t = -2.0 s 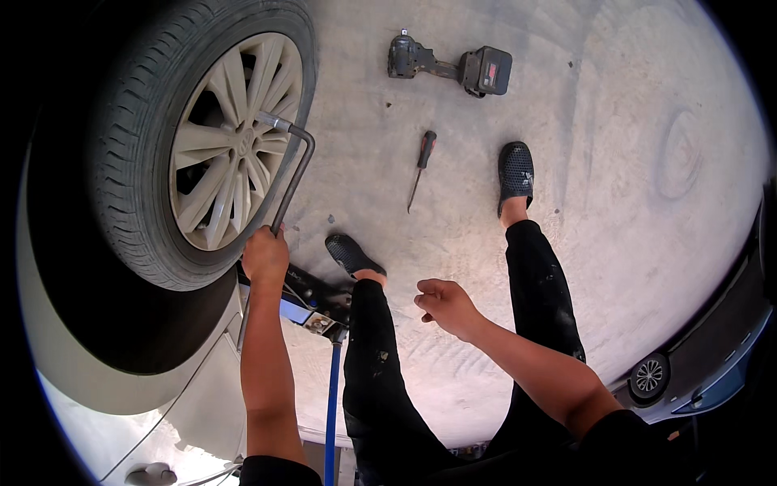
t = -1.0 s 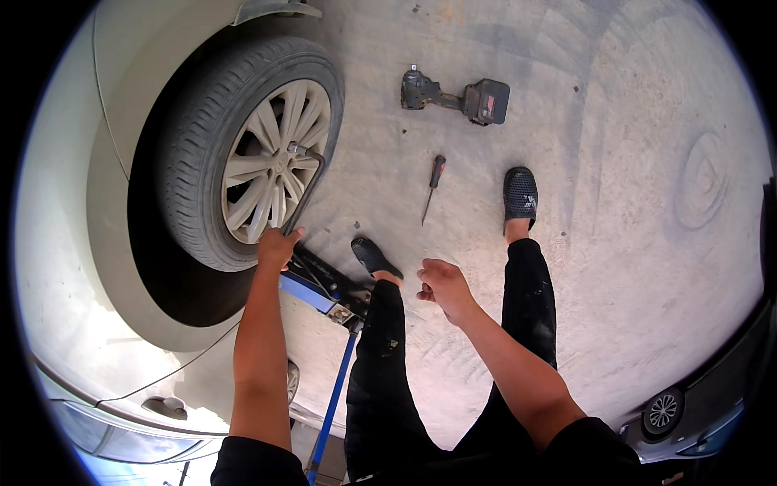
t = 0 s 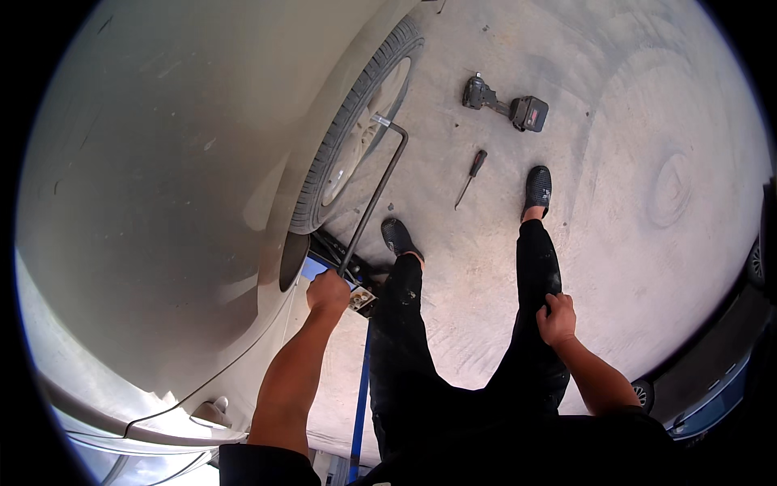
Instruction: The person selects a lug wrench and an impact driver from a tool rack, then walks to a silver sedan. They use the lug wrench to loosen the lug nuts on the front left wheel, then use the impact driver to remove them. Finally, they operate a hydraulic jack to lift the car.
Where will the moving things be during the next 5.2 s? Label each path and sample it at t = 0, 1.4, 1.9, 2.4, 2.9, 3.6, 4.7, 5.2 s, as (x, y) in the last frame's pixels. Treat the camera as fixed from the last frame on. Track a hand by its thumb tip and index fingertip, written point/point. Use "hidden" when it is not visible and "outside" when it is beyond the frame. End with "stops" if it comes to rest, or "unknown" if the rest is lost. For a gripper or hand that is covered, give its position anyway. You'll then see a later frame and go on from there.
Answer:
L-shaped metal lug wrench: (374, 200) (393, 173) (383, 180) (362, 186) (369, 169) (414, 167) (420, 162) (420, 162)
blue hydraulic floor jack with long handle: (369, 323) (369, 323) (369, 323) (369, 323) (369, 323) (369, 323) (369, 323) (390, 440)
left hand: (339, 275)/(335, 277) (352, 265)/(343, 269) (347, 272)/(340, 276) (335, 264)/(330, 264) (362, 223)/(341, 218) (430, 164)/(424, 161) (375, 457)/(374, 452) outside
right hand: (545, 305)/(547, 297) (357, 219)/(357, 223) (354, 231)/(353, 230) (387, 239)/(395, 236) (450, 273)/(450, 264) (491, 255)/(488, 252) (654, 280)/(653, 274) (579, 396)/(580, 383)

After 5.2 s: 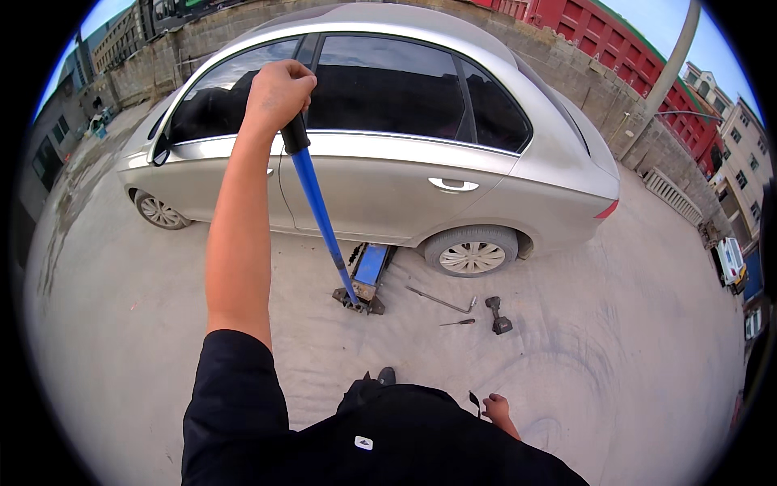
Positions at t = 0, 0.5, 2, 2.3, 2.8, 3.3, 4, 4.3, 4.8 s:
blue hydraulic floor jack with long handle: (354, 299) (359, 312) (331, 308) (323, 329) (353, 343) (353, 322) (344, 304) (325, 315) (348, 347)
left hand: (312, 82)/(307, 78) (285, 159)/(301, 149) (190, 270)/(209, 284) (202, 438)/(211, 441) outside outside (252, 202)/(270, 221) (238, 329)/(264, 332) outside
right hand: (485, 402)/(486, 397) outside (183, 206)/(216, 197) (179, 412)/(197, 388) outside outside (262, 176)/(269, 187) (206, 358)/(215, 357) outside

